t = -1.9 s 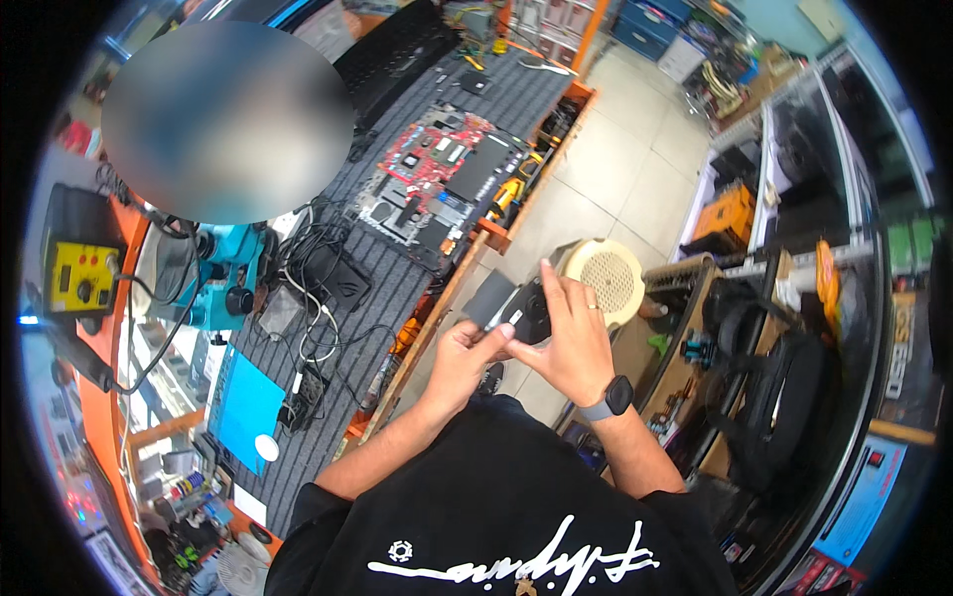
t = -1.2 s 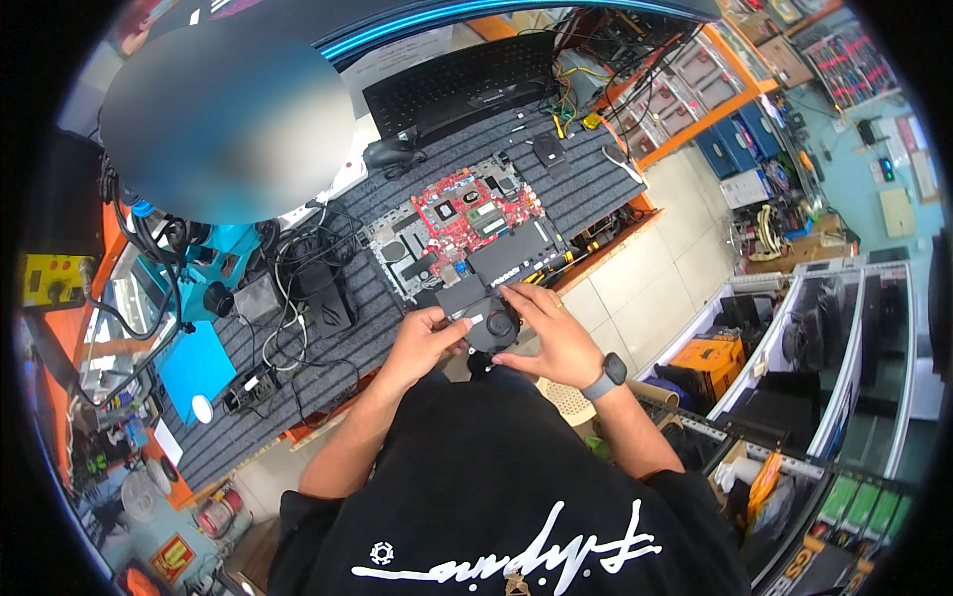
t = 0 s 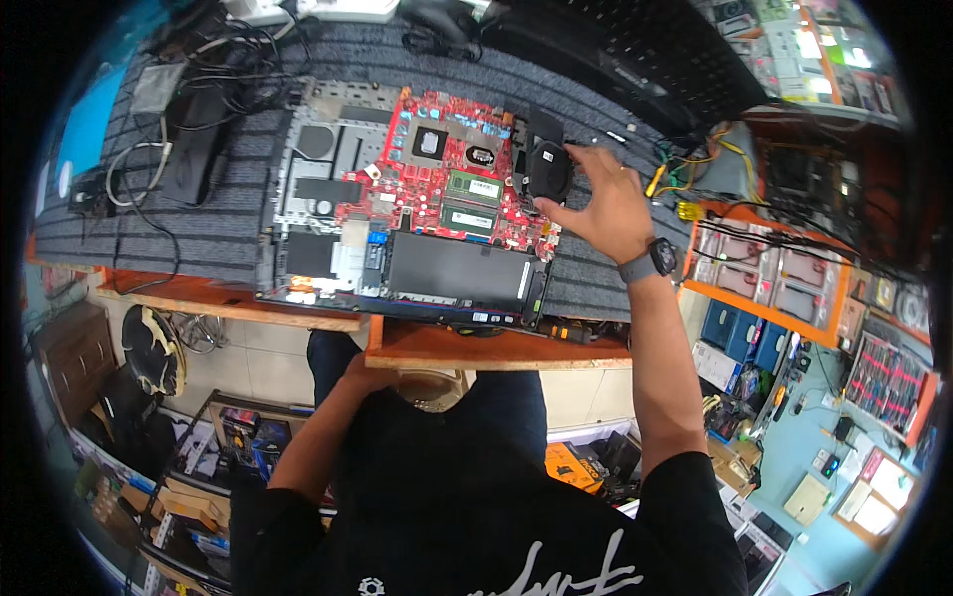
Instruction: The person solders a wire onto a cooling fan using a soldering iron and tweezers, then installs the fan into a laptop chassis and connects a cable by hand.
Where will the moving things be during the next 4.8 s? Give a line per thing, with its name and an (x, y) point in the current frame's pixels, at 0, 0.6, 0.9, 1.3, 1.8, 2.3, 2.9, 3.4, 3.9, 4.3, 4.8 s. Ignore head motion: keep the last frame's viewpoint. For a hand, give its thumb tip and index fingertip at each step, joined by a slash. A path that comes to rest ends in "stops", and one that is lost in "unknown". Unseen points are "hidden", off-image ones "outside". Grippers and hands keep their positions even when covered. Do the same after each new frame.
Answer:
cream plastic stool: (432, 387) (444, 405) (445, 399) (446, 388) (449, 370) hidden hidden hidden hidden hidden hidden
left hand: (403, 366)/(398, 354) (428, 350)/(423, 334) (423, 338)/(420, 321) (425, 317)/(425, 297) (403, 424)/(403, 393) (513, 209)/(510, 182) (499, 213)/(500, 190) (522, 189)/(511, 170) (527, 186)/(528, 163) (514, 191)/(517, 178) (505, 187)/(507, 176)
right hand: (550, 202)/(575, 148) (543, 195)/(565, 149) (573, 182)/(580, 162) (562, 203)/(563, 191) (529, 190)/(531, 180) (539, 186)/(544, 157) (540, 187)/(545, 146) (550, 183)/(565, 139) (562, 187)/(582, 147) (550, 191)/(562, 151) (535, 180)/(540, 138)

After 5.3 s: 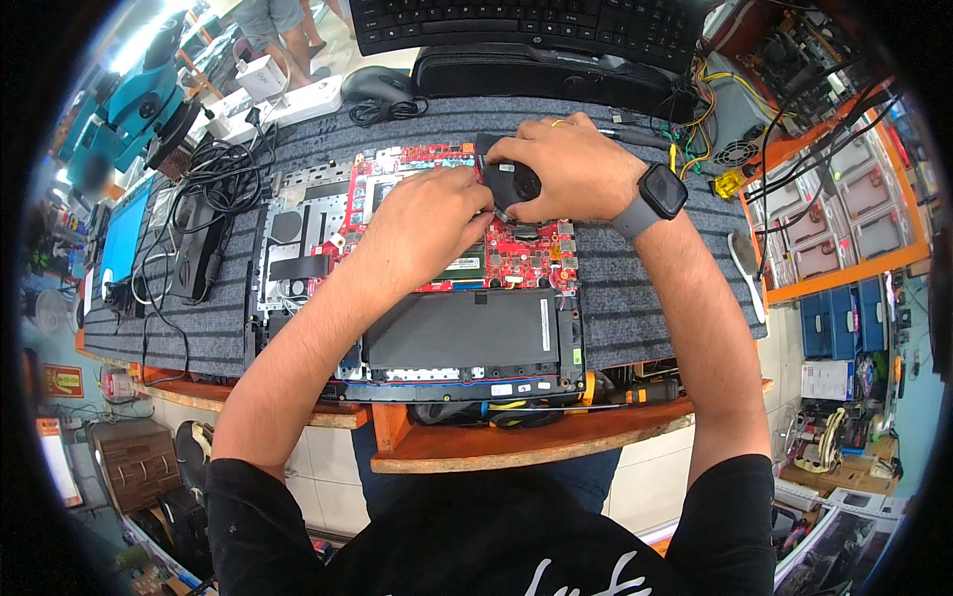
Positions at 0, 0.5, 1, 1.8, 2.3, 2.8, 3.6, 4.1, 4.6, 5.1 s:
black laptop cooling fan: (511, 182) (511, 186) (529, 189) stops
left hand: (484, 220)/(481, 207) (484, 223)/(480, 208) (509, 198)/(528, 162) (495, 209)/(524, 167) (497, 209)/(519, 164) (496, 210)/(515, 168) (494, 208)/(525, 169) stops
right hand: (525, 209)/(506, 159) (531, 213)/(506, 163) (584, 206)/(577, 195) (576, 226)/(571, 218) (573, 227)/(575, 217) (574, 227)/(576, 216) (595, 201)/(599, 192) (592, 202)/(587, 196) stops

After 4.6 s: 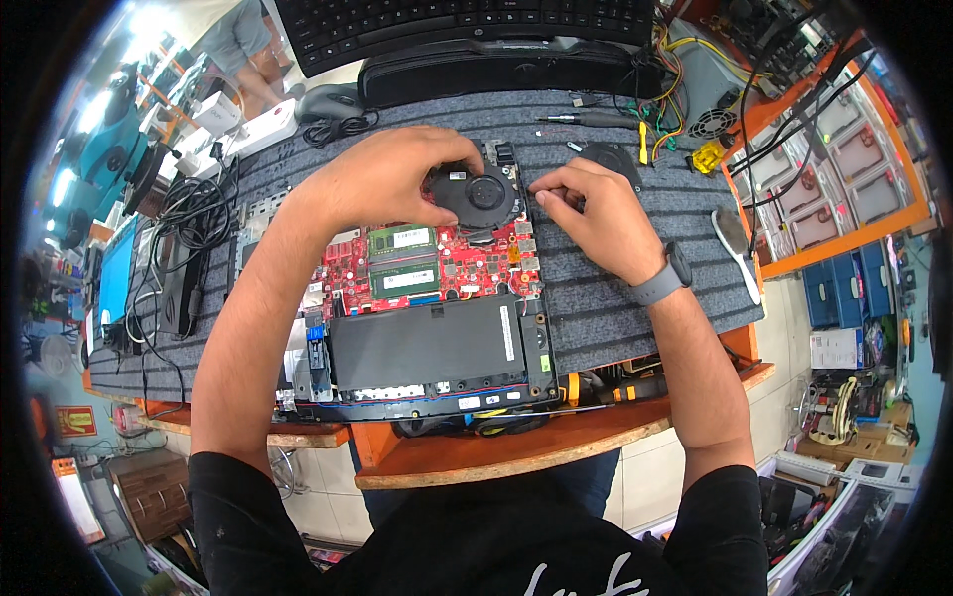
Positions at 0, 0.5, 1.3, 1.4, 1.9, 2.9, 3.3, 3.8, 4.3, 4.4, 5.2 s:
left hand: (443, 221)/(471, 168) (444, 217)/(470, 166) (446, 218)/(467, 170) (445, 218)/(466, 170) (445, 217)/(468, 169) (450, 216)/(470, 168) (453, 212)/(461, 176) (458, 245)/(449, 229) stops
right hand: (552, 198)/(546, 191) (548, 200)/(543, 189) (571, 206)/(534, 209) (574, 207)/(535, 210) (577, 208)/(532, 207) (575, 208)/(533, 206) (550, 199)/(526, 178) (491, 189)/(478, 165) (485, 190)/(473, 165) stops

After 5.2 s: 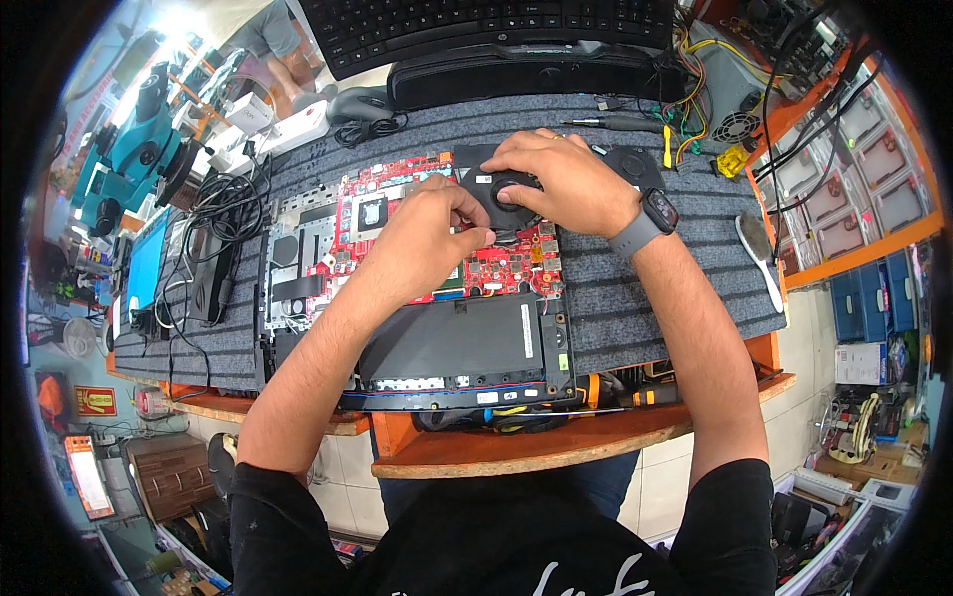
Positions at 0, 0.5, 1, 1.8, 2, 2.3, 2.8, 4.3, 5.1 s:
left hand: (486, 239)/(473, 226) (473, 205)/(489, 164) (472, 213)/(497, 169) (471, 219)/(486, 168) (472, 218)/(490, 166) (470, 219)/(488, 167) (474, 221)/(489, 166) (373, 169)/(376, 141) (272, 204)/(267, 183)
right hand: (510, 195)/(496, 167) (524, 185)/(508, 172) (579, 194)/(573, 187) (567, 213)/(559, 201) (566, 219)/(558, 207) (569, 215)/(563, 211) (567, 219)/(558, 207) (497, 217)/(495, 190) (494, 208)/(492, 168)

